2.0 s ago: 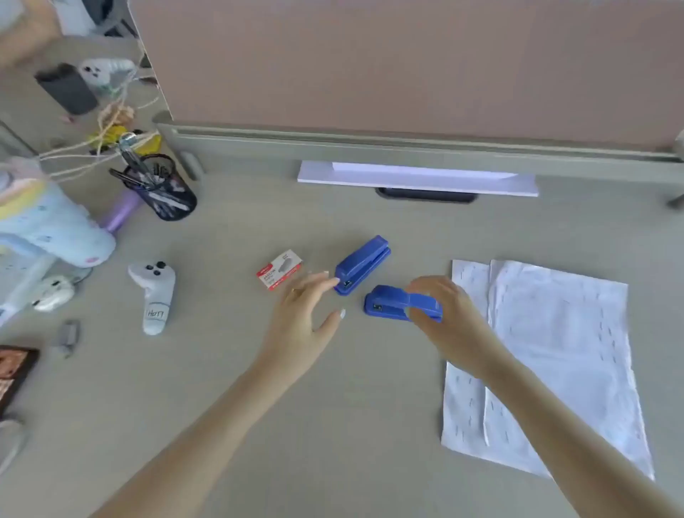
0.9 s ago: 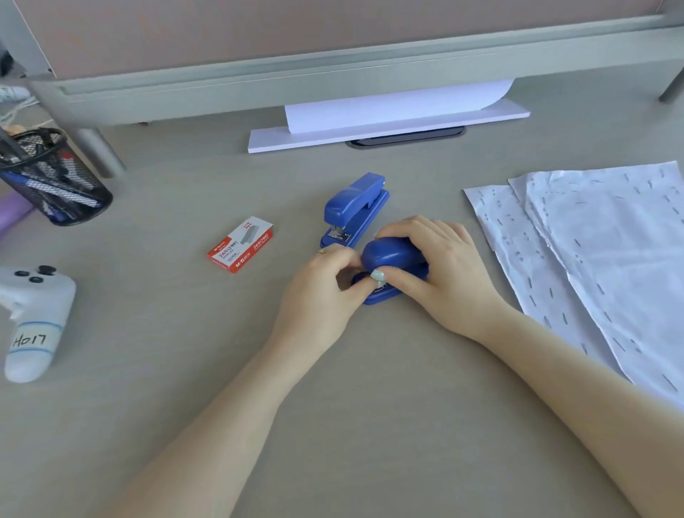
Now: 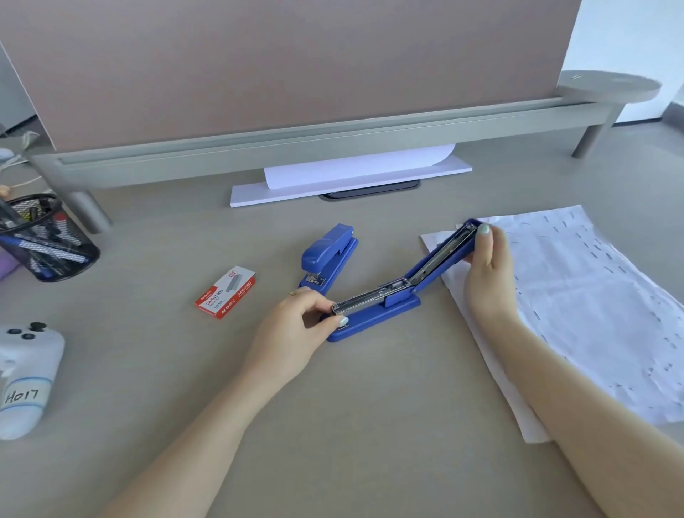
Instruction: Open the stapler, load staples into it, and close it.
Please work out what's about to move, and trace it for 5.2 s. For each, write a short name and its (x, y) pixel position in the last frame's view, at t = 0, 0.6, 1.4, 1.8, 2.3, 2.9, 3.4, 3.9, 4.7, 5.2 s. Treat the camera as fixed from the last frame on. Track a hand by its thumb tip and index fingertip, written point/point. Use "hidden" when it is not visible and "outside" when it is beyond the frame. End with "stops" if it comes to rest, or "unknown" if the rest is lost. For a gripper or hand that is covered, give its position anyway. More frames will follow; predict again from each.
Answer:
blue stapler: (393, 296) (378, 296) (385, 278) stops
red and white staple box: (226, 292) (226, 292) (321, 346) (315, 325) (314, 324) (319, 328) (323, 334) (318, 327) (299, 316) (306, 314)
strip of silver staples: hidden hidden hidden hidden hidden hidden hidden (348, 322) (349, 333) (340, 341)
left hand: (341, 316)/(336, 313) (307, 297)/(300, 282) (343, 356)/(339, 332) (338, 338)/(331, 312) (338, 336)/(330, 305) (345, 345)/(327, 309) (349, 355)/(334, 311) (343, 338)/(332, 297) (324, 320)/(316, 293) (327, 325)/(320, 274)
right hand: (485, 226)/(460, 231) (465, 257)/(454, 233) (340, 324)/(325, 299) (342, 324)/(332, 299) (365, 319)/(345, 325) (348, 309)/(328, 304) (344, 330)/(340, 318) (348, 321)/(355, 320) (354, 310)/(358, 320) (345, 324)/(345, 333)

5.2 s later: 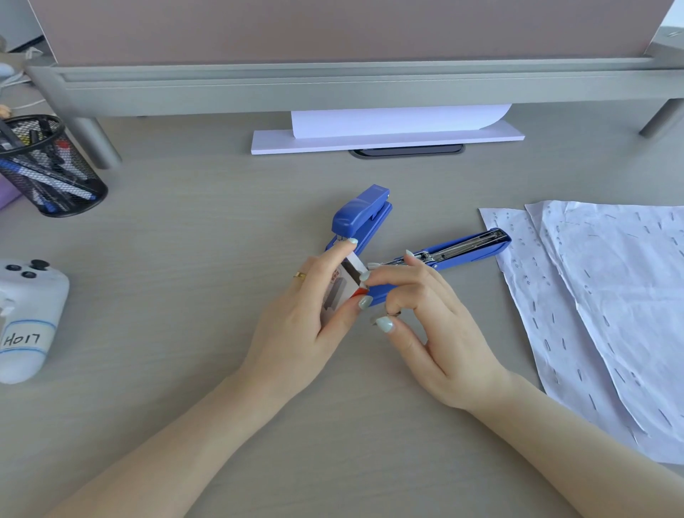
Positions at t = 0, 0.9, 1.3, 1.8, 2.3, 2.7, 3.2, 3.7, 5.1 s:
blue stapler: (427, 260) (427, 260) (427, 260) (389, 282) (384, 285) (385, 289) (388, 288) (386, 287) (411, 272)
red and white staple box: (343, 284) (332, 285) (277, 266) (254, 269) stops
strip of silver staples: (379, 319) (388, 307) (390, 269) (372, 270) (374, 268) (373, 271) (381, 270) (372, 275) (363, 279)
left hand: (366, 299)/(362, 239) (357, 292)/(347, 251) (292, 263)/(286, 239) (373, 284)/(357, 268) (363, 282)/(357, 271) (364, 282)/(359, 269) (360, 283)/(359, 267) (362, 285)/(349, 276) (367, 287)/(346, 288)
right hand: (389, 301)/(385, 310) (388, 291)/(392, 300) (399, 252)/(392, 272) (384, 251)/(380, 270) (387, 249)/(383, 272) (387, 250)/(393, 276) (401, 243)/(408, 277) (411, 264)/(385, 268) (429, 200)/(438, 163)

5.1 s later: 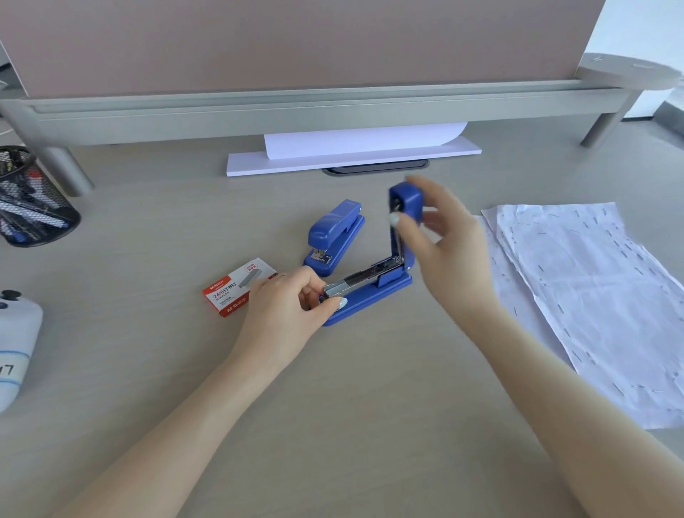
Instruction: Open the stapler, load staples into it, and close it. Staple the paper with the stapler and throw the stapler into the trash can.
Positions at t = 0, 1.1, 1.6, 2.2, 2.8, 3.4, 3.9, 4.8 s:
blue stapler: (382, 276) (415, 288) (446, 284) (447, 265) (441, 272) (428, 276) (425, 280) (437, 275)
white paper sheet with staples: (585, 297) (585, 297) (618, 294) (622, 294) (540, 306) (537, 334) stops
left hand: (344, 295)/(325, 297) (392, 295)/(402, 233) (448, 284)/(434, 261) (453, 263)/(423, 253) (441, 244)/(416, 244) (412, 221)/(406, 242) (403, 235)/(402, 247) (411, 229)/(409, 248)
right hand: (395, 210)/(401, 177) (421, 298)/(404, 268) (542, 305)/(549, 302) (544, 289)/(536, 294) (475, 323)/(466, 328) (505, 236)/(514, 258) (456, 239)/(434, 218) (466, 236)/(447, 216)

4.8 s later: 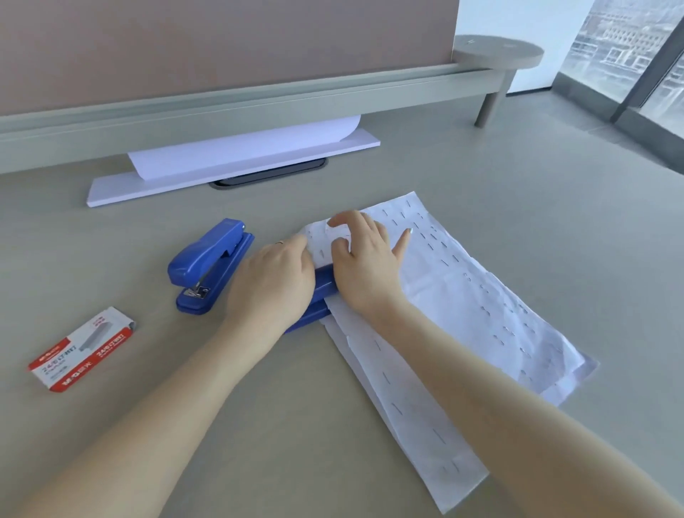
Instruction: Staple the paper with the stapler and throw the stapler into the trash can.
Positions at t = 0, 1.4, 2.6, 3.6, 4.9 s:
blue stapler: (322, 292) (296, 288) stops
white paper sheet with staples: (438, 315) (413, 299) outside outside hidden
left hand: (291, 245)/(290, 267) (420, 236)/(389, 188) outside outside outside
right hand: (350, 243)/(330, 224) (424, 253)/(411, 237) outside outside outside

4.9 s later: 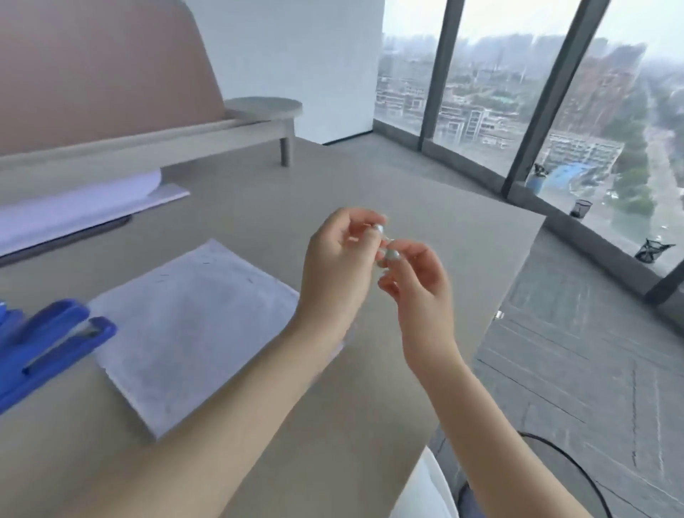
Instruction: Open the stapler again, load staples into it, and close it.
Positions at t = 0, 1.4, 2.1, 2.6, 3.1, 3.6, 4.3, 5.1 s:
blue stapler: (45, 350) (69, 269) (10, 295) stops
blue stapler: (6, 320) (6, 320) outside outside outside outside outside outside
white paper sheet with staples: (203, 331) (246, 307) (245, 321) stops
left hand: (371, 228)/(391, 220) (65, 279)/(65, 260) outside outside outside outside outside outside
right hand: (386, 256)/(383, 253) (164, 316)/(161, 294) outside outside (16, 266)/outside (132, 288)/(87, 279) outside outside

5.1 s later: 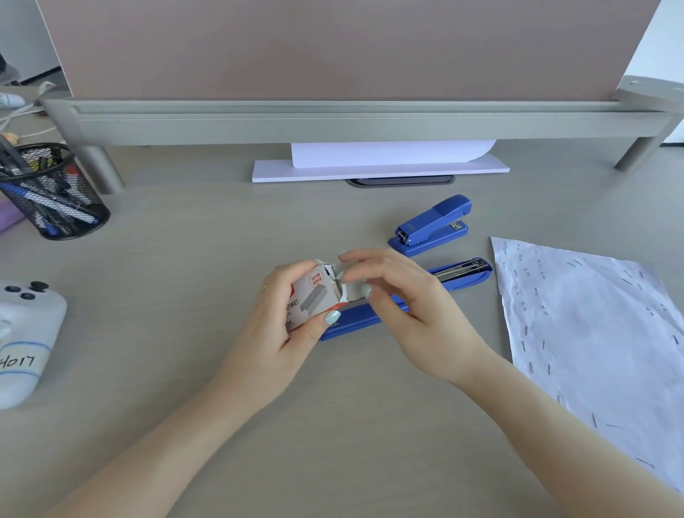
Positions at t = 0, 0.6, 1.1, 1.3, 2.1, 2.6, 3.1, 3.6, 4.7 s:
red and white staple box: (313, 296) (318, 299) (317, 296) (317, 299) (320, 298) (321, 301) (267, 282) (234, 295) (234, 295)
strip of silver staples: hidden hidden (351, 285) (374, 255) (354, 290) (344, 293) (383, 271) (359, 288) (349, 298)
left hand: (334, 314)/(329, 266) (339, 320)/(336, 273) (337, 313)/(338, 257) (333, 307)/(335, 262) (340, 320)/(328, 261) (332, 317)/(333, 255) (264, 286)/(266, 259) (341, 308)/(335, 278) (330, 306)/(335, 295)
right hand: (375, 289)/(335, 281) (373, 290)/(333, 275) (351, 290)/(360, 288) (378, 254)/(387, 264) (354, 289)/(340, 272) (346, 290)/(337, 289) (392, 268)/(365, 253) (367, 282)/(354, 268) (361, 289)/(346, 289)

